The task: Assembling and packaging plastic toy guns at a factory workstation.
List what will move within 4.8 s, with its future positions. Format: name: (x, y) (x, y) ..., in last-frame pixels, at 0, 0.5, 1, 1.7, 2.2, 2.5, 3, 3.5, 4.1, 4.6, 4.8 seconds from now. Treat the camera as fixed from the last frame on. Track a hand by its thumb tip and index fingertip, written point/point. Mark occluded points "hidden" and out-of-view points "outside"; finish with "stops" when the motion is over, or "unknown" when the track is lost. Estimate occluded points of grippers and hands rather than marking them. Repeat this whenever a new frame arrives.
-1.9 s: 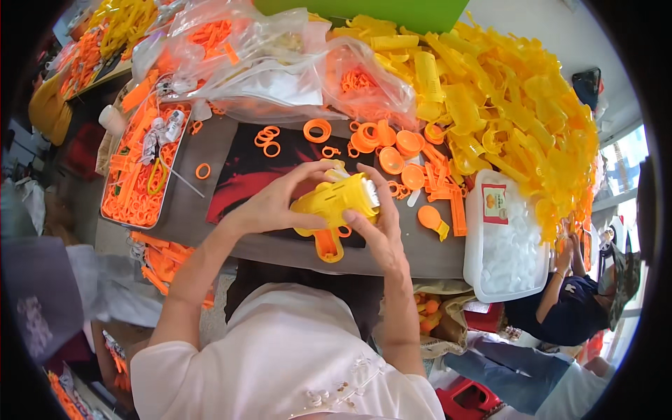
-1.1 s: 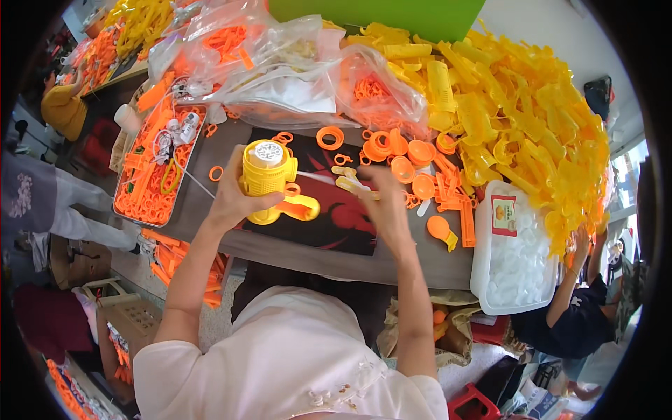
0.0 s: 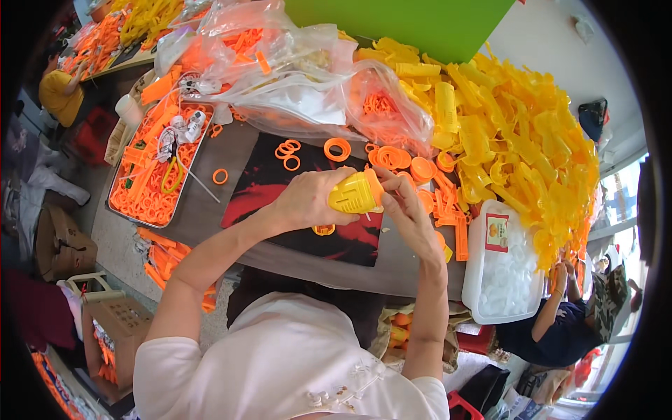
yellow toy gun: (350, 195) (349, 194) (350, 199) (350, 197) (342, 255) (341, 241) (341, 236) (283, 221) (336, 192) (322, 178) (309, 178)
orange muzzle ring: (375, 187) (374, 190) (374, 194) (374, 194) (367, 261) (363, 246) (361, 241) (287, 174) (329, 149) (305, 155) (291, 151)
orange battery cover: hidden hidden hidden hidden hidden hidden hidden hidden (447, 182) (332, 212) (324, 211)
left hand: (354, 224)/(353, 173) (354, 223)/(355, 173) (353, 226)/(359, 177) (354, 224)/(364, 171) (335, 263)/(360, 231) (336, 254)/(363, 225) (336, 251)/(364, 219) (265, 196)/(303, 187) (331, 166)/(341, 158) (331, 184)/(301, 147) (329, 197)/(294, 148)
right hand: (379, 198)/(377, 188) (379, 187)/(372, 171) (371, 175)/(378, 188) (379, 188)/(369, 164) (355, 217)/(343, 213) (356, 208)/(343, 207) (350, 198)/(340, 199) (441, 182)/(445, 181) (445, 180)/(445, 188) (350, 203)/(343, 203) (337, 209)/(334, 206)

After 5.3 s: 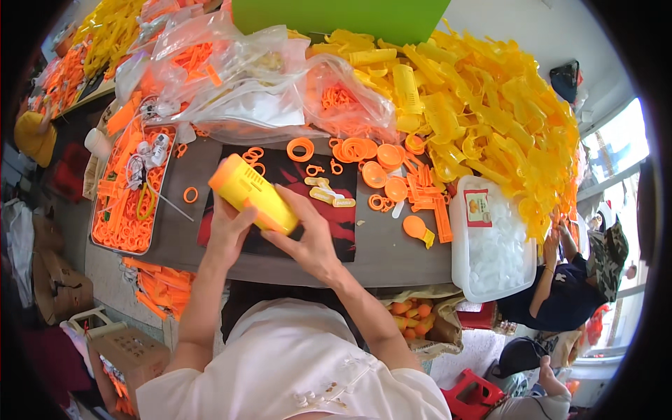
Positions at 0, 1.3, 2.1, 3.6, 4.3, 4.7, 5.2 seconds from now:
yellow toy gun: (255, 197) (302, 223) (319, 253) (258, 232) stops
large round orange cap: (414, 226) (320, 214) hidden (264, 222) stops
wide orange ring: (300, 149) (300, 149) (300, 149) (300, 149) (295, 155) (291, 158) (268, 163)
left hand: (253, 208)/(227, 167) (320, 241)/(310, 198) (323, 266)/(333, 238) (277, 247)/(246, 208) stops
right hand: (267, 233)/(282, 183) (324, 234)/(330, 198) (319, 220)/(314, 220) (240, 118)/(238, 117) (252, 128)/(243, 115) (250, 110)/(254, 105) (246, 122)/(237, 113)

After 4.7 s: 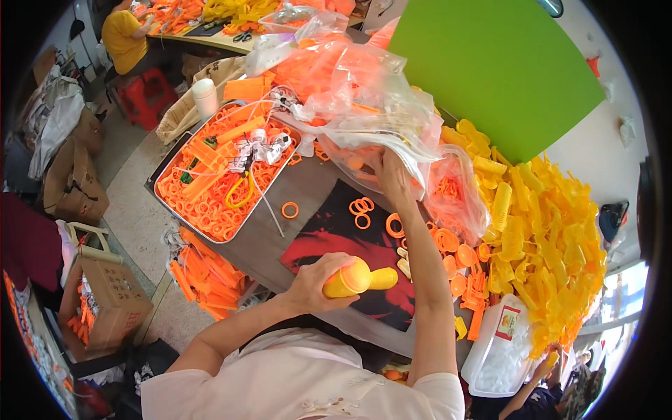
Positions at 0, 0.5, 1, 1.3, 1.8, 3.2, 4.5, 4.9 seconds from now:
yellow toy gun: (348, 280) (348, 280) (348, 280) (348, 279) (348, 275) (375, 276) (327, 279) (318, 272)
large round orange cap: (356, 274) (356, 275) (355, 274) (356, 273) (354, 269) (382, 263) (313, 308) hidden
wide orange ring: (396, 225) (375, 219) stops
bunch of small orange caps: (356, 162) (355, 162) (356, 164) (367, 175) (364, 180) stops
left hand: (355, 297)/(351, 259) (356, 297)/(350, 259) (355, 297)/(350, 260) (354, 295)/(349, 257) (353, 294)/(346, 256) (377, 294)/(383, 248) (334, 267)/(321, 233) (328, 267)/(322, 238)
right hand: (372, 157)/(377, 155) (363, 167)/(360, 154) (360, 168)/(355, 157) (373, 177)/(370, 165) (374, 172)/(376, 158) (417, 284)/(411, 274) (422, 211)/(421, 209) (419, 219)/(422, 216)

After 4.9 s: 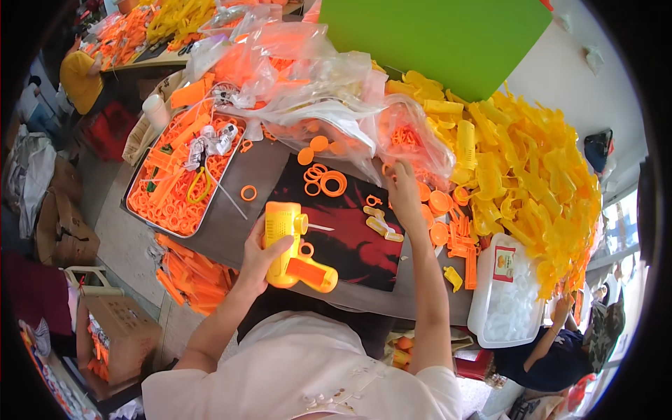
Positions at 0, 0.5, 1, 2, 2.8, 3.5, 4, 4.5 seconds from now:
yellow toy gun: (286, 247) (336, 220) (339, 229) (327, 241) (351, 236) (342, 234) (337, 241) (334, 240)
orange muzzle ring: (281, 207) (349, 202) (351, 208) (340, 204) (353, 215) (355, 223) (368, 245) (365, 244)
orange battery cover: (304, 272) (341, 259) (346, 267) (341, 272) (364, 276) (314, 273) (311, 261) (309, 261)
small orange ring: (387, 169) (376, 233) (368, 240) (380, 245) (361, 248) (354, 255) (350, 260) (347, 259)
left hand: (292, 239)/(284, 213) (347, 240)/(331, 185) (354, 243)/(338, 193) (340, 228)/(335, 208) (369, 248)/(353, 197) (357, 252)/(356, 201) (315, 246)/(326, 221) (312, 244)/(324, 223)
right hand: (383, 175)/(386, 173) (372, 241)/(385, 219) (369, 247)/(377, 229) (387, 240)/(381, 243) (368, 243)/(378, 230) (387, 245)/(382, 239) (372, 214)/(371, 207) (394, 225)/(393, 220)

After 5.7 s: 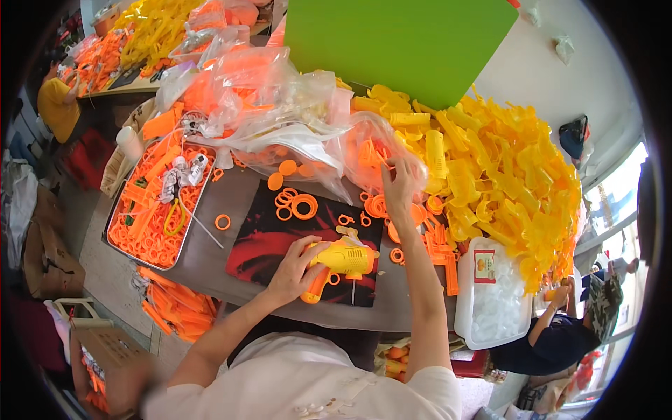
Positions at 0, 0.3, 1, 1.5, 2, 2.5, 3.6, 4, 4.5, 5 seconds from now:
yellow toy gun: (340, 259) (342, 257) (343, 261) (330, 268) (335, 270) (343, 270) (356, 271) (355, 268) (351, 265) (346, 265)
orange battery cover: (317, 282) (320, 279) (320, 278) (322, 290) (320, 290) (321, 290) (337, 289) (335, 289) stops
small orange ring: (354, 276) (356, 274) (357, 275) (357, 279) (358, 282) (358, 286) (371, 284) (369, 283) (367, 282) hidden
bunch of orange oval loops: (372, 155) (362, 197) stops
orange oval loop: hidden hidden (358, 237) (334, 250) (334, 257) (337, 262) hidden hidden hidden hidden
yellow oval sticker: hidden hidden hidden hidden hidden (353, 235) (363, 254) (358, 258) (352, 258) (345, 260)
left hand: (320, 266)/(326, 244) (322, 263)/(330, 242) (348, 243)/(352, 231) (324, 278)/(327, 246) (325, 264)/(329, 253) (327, 264)/(331, 252) (362, 254)/(367, 233) (349, 271)/(353, 250) (336, 269)/(337, 256) (335, 270)/(337, 258)
right hand: (378, 170)/(381, 165) (373, 200)/(374, 193) (365, 232)/(362, 228) (340, 255)/(343, 250) (349, 252)/(351, 249) (357, 226)/(360, 221) (373, 258)/(375, 256) (382, 269)/(385, 270) (373, 264)/(378, 266) (357, 265)/(365, 261)

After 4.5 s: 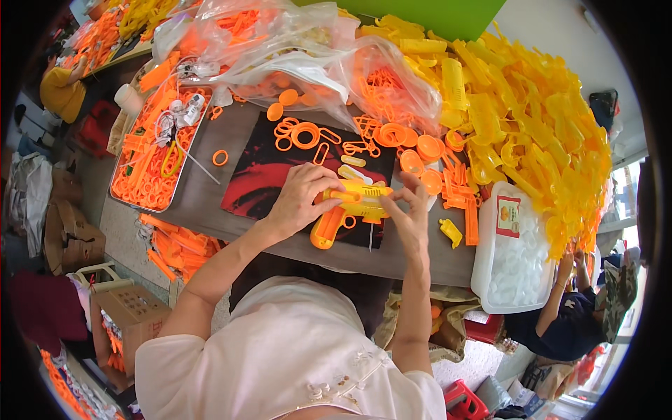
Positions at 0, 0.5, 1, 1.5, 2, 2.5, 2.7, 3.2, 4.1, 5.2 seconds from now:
yellow toy gun: (355, 199) (349, 200) (341, 201) (347, 200) (349, 204) (282, 179) (276, 190) (326, 200) (330, 199) (338, 200)
large round orange cap: hidden hidden hidden hidden hidden (297, 157) (300, 184) (320, 189) (356, 196) hidden
small orange ring: (372, 219) hidden hidden hidden (369, 223) (270, 214) hidden hidden hidden hidden
orange oval loop: (320, 153) (320, 153) (320, 153) (320, 153) (320, 153) (320, 153) (326, 152) (328, 187) (328, 194) (335, 195)
yellow oval sticker: hidden hidden hidden hidden hidden hidden hidden (350, 160) (354, 161) (376, 195)
left hand: (338, 205)/(339, 190) (338, 206)/(339, 192) (340, 207)/(341, 193) (335, 210)/(344, 197) (331, 213)/(341, 202) (284, 199)/(275, 152) (275, 208)/(275, 165) (322, 207)/(328, 180) (325, 199)/(328, 181) (330, 205)/(329, 190)
right hand: (380, 200)/(387, 203) (363, 201)/(372, 196) (351, 218)/(343, 202) (368, 210)/(368, 190) (356, 206)/(360, 179) (320, 160)/(323, 165) (320, 161)/(337, 158) (339, 187)/(343, 183) (355, 163)/(352, 156) (392, 195)/(393, 198)

